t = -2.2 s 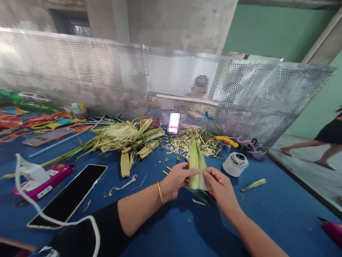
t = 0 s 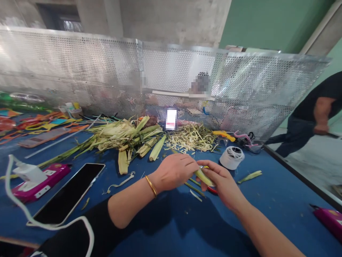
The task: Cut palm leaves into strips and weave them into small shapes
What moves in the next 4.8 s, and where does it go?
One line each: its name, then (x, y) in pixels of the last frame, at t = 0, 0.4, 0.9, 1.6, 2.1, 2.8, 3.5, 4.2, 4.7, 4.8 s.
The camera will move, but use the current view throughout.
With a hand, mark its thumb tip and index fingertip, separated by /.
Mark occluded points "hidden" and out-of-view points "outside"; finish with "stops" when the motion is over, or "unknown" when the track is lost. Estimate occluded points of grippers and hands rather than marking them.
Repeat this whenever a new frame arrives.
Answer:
tapered corn husk leaf: (203, 177) (197, 183) (195, 196) (183, 191) (173, 180) (188, 200) (190, 206) (192, 206) stops
left hand: (197, 172)/(201, 178) (202, 176)/(202, 171) (197, 170)/(193, 171) (188, 161)/(184, 164) (184, 155)/(179, 156) (199, 169)/(197, 175) (197, 171)/(196, 177) (198, 171)/(197, 177) (198, 172)/(198, 177) (198, 169)/(198, 175)
right hand: (201, 168)/(195, 164) (203, 169)/(199, 164) (195, 173)/(200, 178) (203, 168)/(207, 177) (226, 178)/(224, 184) (197, 171)/(200, 172) (197, 170)/(200, 174) (199, 171)/(200, 176) (200, 170)/(200, 177) (200, 168)/(200, 173)

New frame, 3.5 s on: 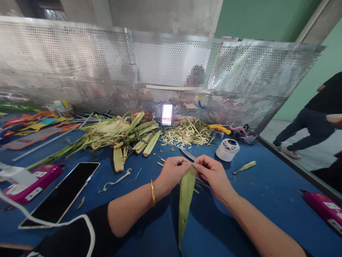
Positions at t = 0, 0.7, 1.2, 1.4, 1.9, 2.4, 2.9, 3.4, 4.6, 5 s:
tapered corn husk leaf: (186, 198) (188, 199) (190, 200) (190, 198) (187, 198) (187, 196) (191, 191) (186, 187) (182, 169) (172, 161)
bunch of torn husk strips: hidden hidden hidden hidden hidden hidden hidden hidden (226, 159) (265, 149)
left hand: (193, 164)/(192, 171) (193, 165)/(193, 171) (193, 165)/(194, 170) (193, 162)/(194, 168) (190, 163)/(190, 169) (189, 161)/(188, 168) (194, 161)/(193, 165) (189, 158)/(189, 163) (178, 150)/(177, 156) (170, 147)/(170, 150)
right hand: (192, 164)/(196, 167) (194, 164)/(196, 169) (195, 164)/(196, 170) (195, 161)/(195, 166) (189, 164)/(193, 168) (192, 163)/(195, 166) (192, 162)/(197, 169) (189, 167)/(191, 167) (215, 163)/(211, 167) (248, 151)/(246, 152)

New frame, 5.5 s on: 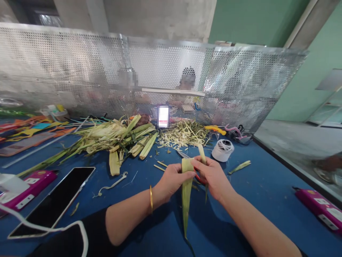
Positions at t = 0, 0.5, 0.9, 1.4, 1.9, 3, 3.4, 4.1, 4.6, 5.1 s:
tapered corn husk leaf: (186, 191) (186, 195) (188, 200) (187, 201) (188, 202) (189, 198) (187, 194) (186, 188) (172, 168) (143, 158)
bunch of torn husk strips: (203, 157) (201, 159) (200, 160) (200, 159) (198, 160) (199, 161) (201, 160) (198, 160) (269, 187) (218, 160)
left hand: (198, 172)/(195, 173) (189, 165)/(187, 166) (187, 166)/(188, 170) (189, 167)/(190, 171) (188, 168)/(189, 172) (188, 162)/(186, 168) (190, 162)/(188, 169) (187, 161)/(187, 168) (171, 154)/(171, 158) (147, 134)/(142, 130)
right hand: (191, 159)/(193, 163) (189, 165)/(192, 168) (189, 165)/(190, 167) (188, 166)/(191, 168) (189, 167)/(192, 171) (187, 166)/(189, 168) (189, 165)/(193, 169) (189, 164)/(192, 170) (245, 173)/(241, 181) (212, 151)/(210, 153)

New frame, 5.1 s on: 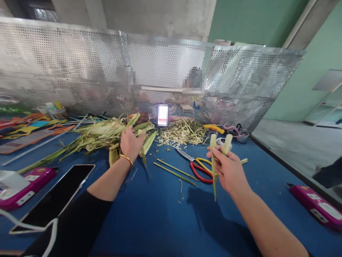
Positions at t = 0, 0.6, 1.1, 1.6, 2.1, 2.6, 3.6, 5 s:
tapered corn husk leaf: (143, 156) (137, 151) stops
bunch of torn husk strips: (216, 157) (195, 177) (195, 156) (190, 175) (178, 166) (181, 178) (161, 172) (166, 181)
thin green husk strip: (175, 174) (175, 174) (175, 174) (175, 174) (175, 174) (175, 174) (175, 174) (179, 156)
left hand: (146, 132)/(142, 128) (189, 156)/(189, 164) (176, 149)/(178, 152) (190, 157)/(193, 166) (187, 154)/(193, 160) (185, 156)/(188, 166) (158, 143)/(160, 144) (167, 147)/(173, 150)
right hand: (210, 148)/(209, 150) (185, 162)/(188, 174) (190, 158)/(186, 172) (183, 163)/(183, 180) (183, 164)/(183, 175) (177, 171)/(179, 174) (186, 167)/(187, 169) (187, 166)/(188, 171)

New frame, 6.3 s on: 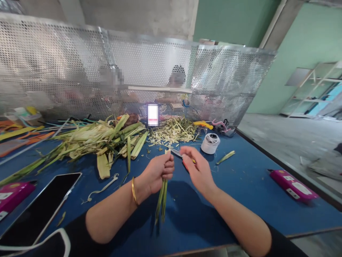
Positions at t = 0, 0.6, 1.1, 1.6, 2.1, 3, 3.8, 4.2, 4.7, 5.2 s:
bunch of torn husk strips: (164, 189) (168, 192) (165, 162) (173, 161) (183, 154) (162, 169) (162, 181) (162, 180) (161, 179) (158, 179)
left hand: (173, 153)/(172, 161) (170, 150)/(171, 159) (162, 145)/(164, 150) (163, 147)/(164, 139) (172, 156)/(175, 166) (178, 166)/(178, 173) (177, 163)/(176, 169) (175, 163)/(175, 168) (173, 161)/(173, 164) (170, 160)/(171, 162)
right hand: (182, 158)/(179, 155) (185, 151)/(177, 153) (168, 169)/(169, 178) (182, 164)/(183, 171) (192, 148)/(193, 156) (178, 160)/(179, 163) (204, 154)/(200, 154) (202, 149)/(199, 150) (178, 170)/(176, 171) (177, 174)/(175, 173)

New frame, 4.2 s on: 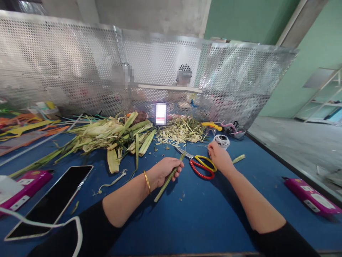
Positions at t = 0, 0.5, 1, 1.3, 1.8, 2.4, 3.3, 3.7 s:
bunch of torn husk strips: (169, 178) (168, 178) (165, 177) (164, 173) (163, 170) (161, 171) (162, 171) (158, 171)
red and yellow scissors: (197, 162) (197, 162) (197, 162) (197, 162) (197, 162) (223, 192) (212, 180) (212, 192)
white thread spool: (221, 143) (221, 143) (221, 143) (210, 148) (221, 149) stops
left hand: (183, 162)/(182, 167) (180, 160)/(181, 163) (178, 159)/(178, 161) (175, 157)/(175, 160) (173, 155)/(173, 158) (171, 155)/(172, 157) (173, 156)/(173, 159) (175, 154)/(174, 158)
right hand: (210, 150)/(207, 151) (186, 170)/(183, 171) (185, 174)/(182, 173) (205, 143)/(218, 137) (215, 152)/(213, 145) (224, 192)/(219, 180) (203, 166)/(208, 173) (212, 182)/(214, 180)

